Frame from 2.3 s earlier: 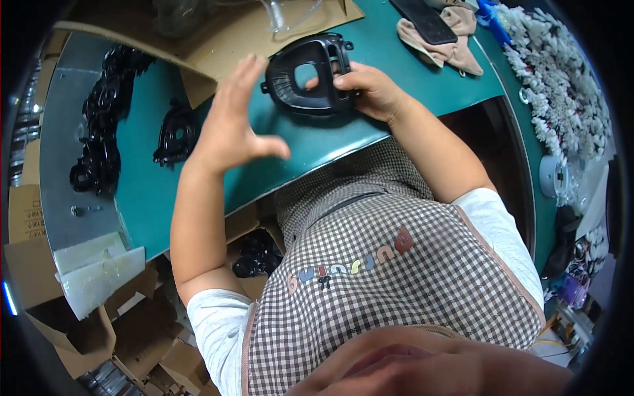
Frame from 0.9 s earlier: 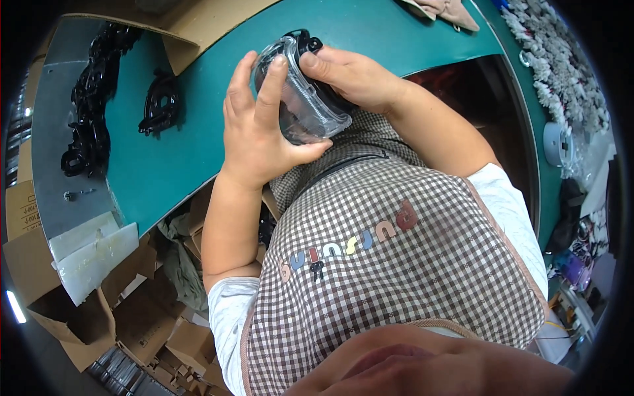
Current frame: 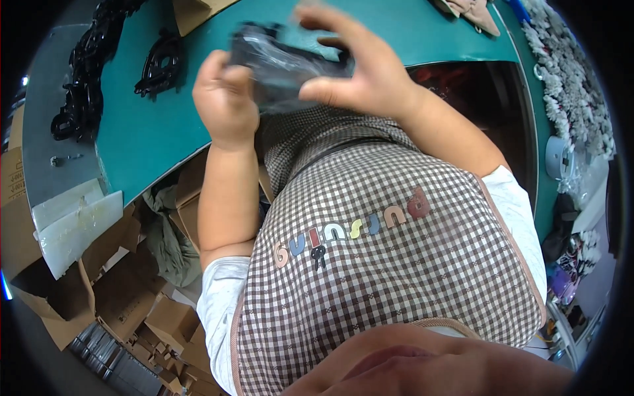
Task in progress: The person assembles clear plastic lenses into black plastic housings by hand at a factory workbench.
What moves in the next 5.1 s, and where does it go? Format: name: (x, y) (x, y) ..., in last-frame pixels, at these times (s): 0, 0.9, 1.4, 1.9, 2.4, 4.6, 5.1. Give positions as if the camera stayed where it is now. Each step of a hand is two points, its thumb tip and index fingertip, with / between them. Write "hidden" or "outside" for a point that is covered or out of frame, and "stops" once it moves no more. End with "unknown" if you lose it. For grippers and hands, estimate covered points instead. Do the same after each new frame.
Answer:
black plastic housing: (287, 61) (258, 66) (248, 56) (207, 105) hidden hidden hidden
clear plastic lens: (282, 79) (260, 76) (244, 65) (202, 116) hidden hidden hidden
black plastic housing: (160, 66) (160, 66) (160, 66) (160, 66) (160, 66) (312, 42) (325, 58)
clear plastic lens: hidden hidden hidden hidden hidden (276, 9) (301, 73)
left hand: (218, 73)/(247, 56) (252, 90)/(238, 64) (213, 83)/(219, 55) (145, 155)/(169, 106) (187, 208)/(185, 203) (289, 52)/(261, 16) (321, 132)/(270, 14)
right hand: (304, 92)/(302, 22) (298, 62)/(288, 58) (279, 67)/(276, 41) (250, 114)/(249, 97) (257, 74)/(252, 64) (326, 2)/(300, 16) (316, 27)/(295, 46)

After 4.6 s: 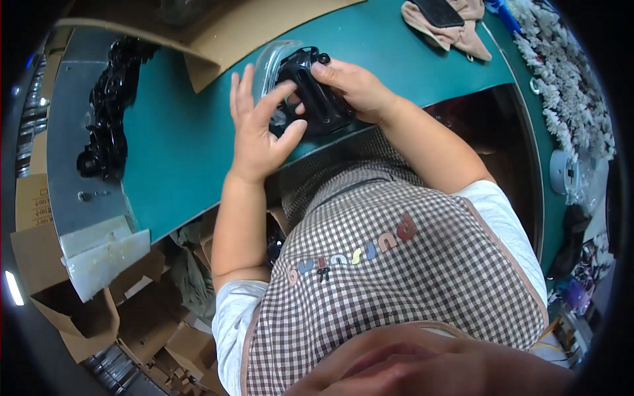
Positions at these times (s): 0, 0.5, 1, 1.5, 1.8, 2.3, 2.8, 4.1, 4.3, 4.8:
black plastic housing: (312, 91) (325, 105) (311, 120) (299, 130) (265, 109) (292, 128) (270, 110) (271, 108) (270, 120) (228, 229)
clear plastic lens: (273, 71) (301, 133) (308, 159) (292, 170) (257, 148) (290, 151) (267, 132) (265, 133) (265, 143) (225, 241)
left hand: (291, 110)/(262, 80) (324, 181)/(268, 84) (326, 184)/(300, 118) (281, 179)/(265, 151) (199, 170)/(230, 122) (301, 162)/(272, 126) (260, 150)/(252, 121) (247, 136)/(231, 116) (257, 141)/(247, 132) (192, 247)/(194, 234)
right hand: (315, 61)/(295, 75) (309, 91)/(294, 106) (291, 139)/(282, 130) (310, 197)/(292, 158) (293, 153)/(288, 91) (295, 161)/(285, 130) (301, 115)/(293, 104) (270, 139)/(268, 122) (267, 145)/(269, 128) (283, 118)/(269, 96)

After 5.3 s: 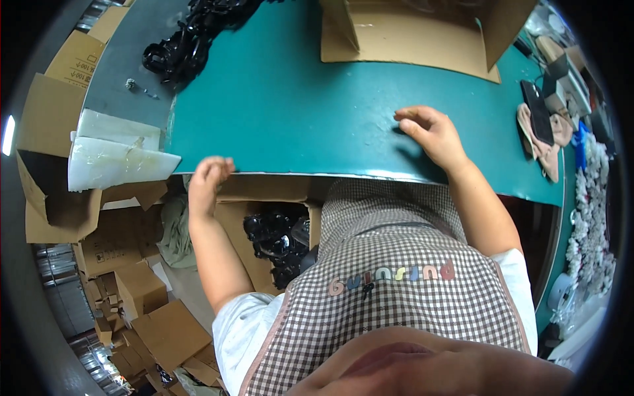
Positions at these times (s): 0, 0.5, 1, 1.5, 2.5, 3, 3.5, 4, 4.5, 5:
black plastic housing: hidden hidden (233, 48) (292, 54) (448, 85) (447, 90) (449, 95) (446, 153) (436, 174) (422, 146)
clear plastic lens: hidden hidden hidden hidden hidden outside (409, 22) (432, 164) (426, 191) (413, 163)
black plastic housing: hidden hidden (236, 53) (290, 80) (285, 71) stops
black plastic housing: hidden hidden (237, 60) (287, 95) (284, 89) stops
clear plastic lens: hidden hidden hidden hidden hidden (416, 18) (456, 69) stops
clear plastic lens: hidden hidden hidden hidden outside outside (442, 3) stops
left hand: (220, 163)/(224, 157) (203, 52)/(170, 60) (229, 56)/(213, 52) (279, 65)/(271, 56) outside (385, 4)/outside (389, 33)/(393, 10) (423, 206)/(449, 133) (432, 214)/(421, 151) (377, 148)/(389, 117)
right hand: (404, 124)/(400, 114) (409, 124)/(410, 125) (408, 126)/(409, 127) (400, 120)/(401, 120) (462, 81)/(452, 77) (454, 83)/(446, 80) (470, 89)/(451, 81) (452, 141)/(429, 132) (423, 218)/(421, 183) (436, 190)/(426, 142)

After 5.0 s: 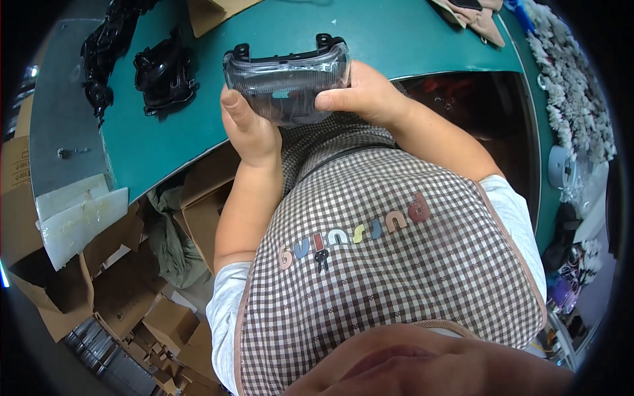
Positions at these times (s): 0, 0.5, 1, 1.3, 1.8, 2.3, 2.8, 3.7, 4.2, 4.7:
black plastic housing: (285, 67) (297, 64) (274, 79) (270, 66) (270, 57) (286, 70) (279, 87) (194, 190) hidden hidden
clear plastic lens: (285, 89) (299, 75) (273, 87) (267, 74) (267, 67) (283, 81) (276, 94) (197, 197) hidden hidden
left hand: (223, 97)/(248, 61) (319, 93)/(278, 57) (285, 102)/(266, 76) (261, 90)/(257, 71) (214, 86)/(246, 64) (277, 73)/(270, 66) (275, 96)/(264, 89) (177, 185)/(177, 170) (193, 194)/(195, 191) (220, 114)/(219, 118)
right hand: (319, 102)/(298, 63) (306, 89)/(294, 57) (305, 72)/(301, 67) (294, 74)/(296, 56) (299, 64)/(292, 57) (295, 88)/(301, 75) (284, 107)/(283, 82) (284, 101)/(275, 72) (285, 105)/(282, 92) (479, 26)/outside

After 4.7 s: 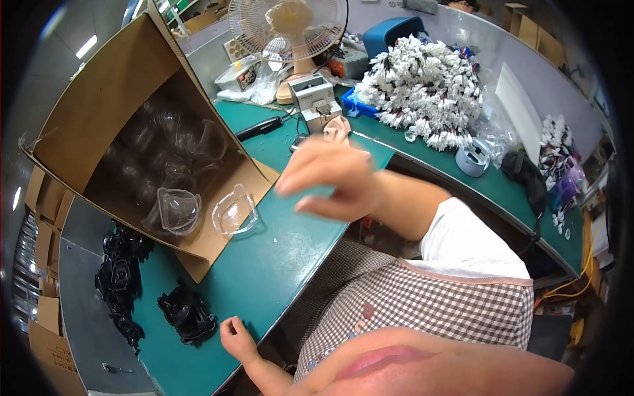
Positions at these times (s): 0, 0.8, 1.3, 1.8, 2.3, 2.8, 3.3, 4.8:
clear plastic lens: (235, 213) (235, 213) (235, 213) (235, 213) (235, 213) (235, 213) (235, 213) (240, 291)

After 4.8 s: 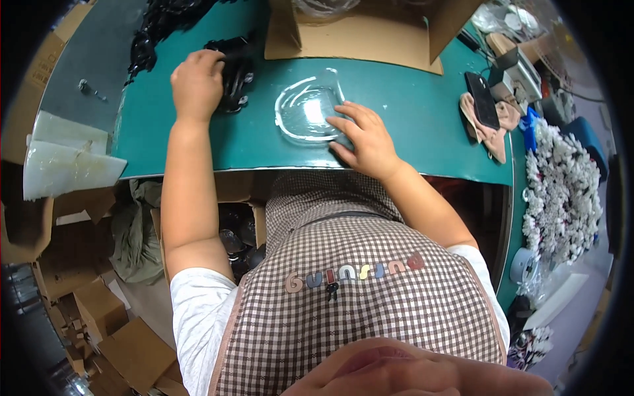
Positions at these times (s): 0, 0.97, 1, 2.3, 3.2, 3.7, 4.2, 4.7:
black plastic housing: (228, 61) (425, 114) (423, 116) (380, 146) (365, 157) (368, 150) (353, 129) (345, 118)
clear plastic lens: (310, 109) (330, 107) (331, 102) (362, 162) (356, 171) (367, 159) (349, 138) (339, 127)
left hand: (219, 64)/(222, 56) (322, 129)/(321, 109) (317, 123)/(313, 101) (363, 203)/(363, 115) (361, 165)/(333, 146) (365, 171)/(348, 117) (348, 144)/(334, 119) (324, 121)/(319, 111)
right hand: (338, 142)/(333, 121) (434, 123)/(427, 100) (432, 123)/(427, 101) (382, 130)/(362, 128) (354, 194)/(360, 139) (355, 174)/(363, 153) (374, 136)/(369, 128) (357, 136)/(367, 110)

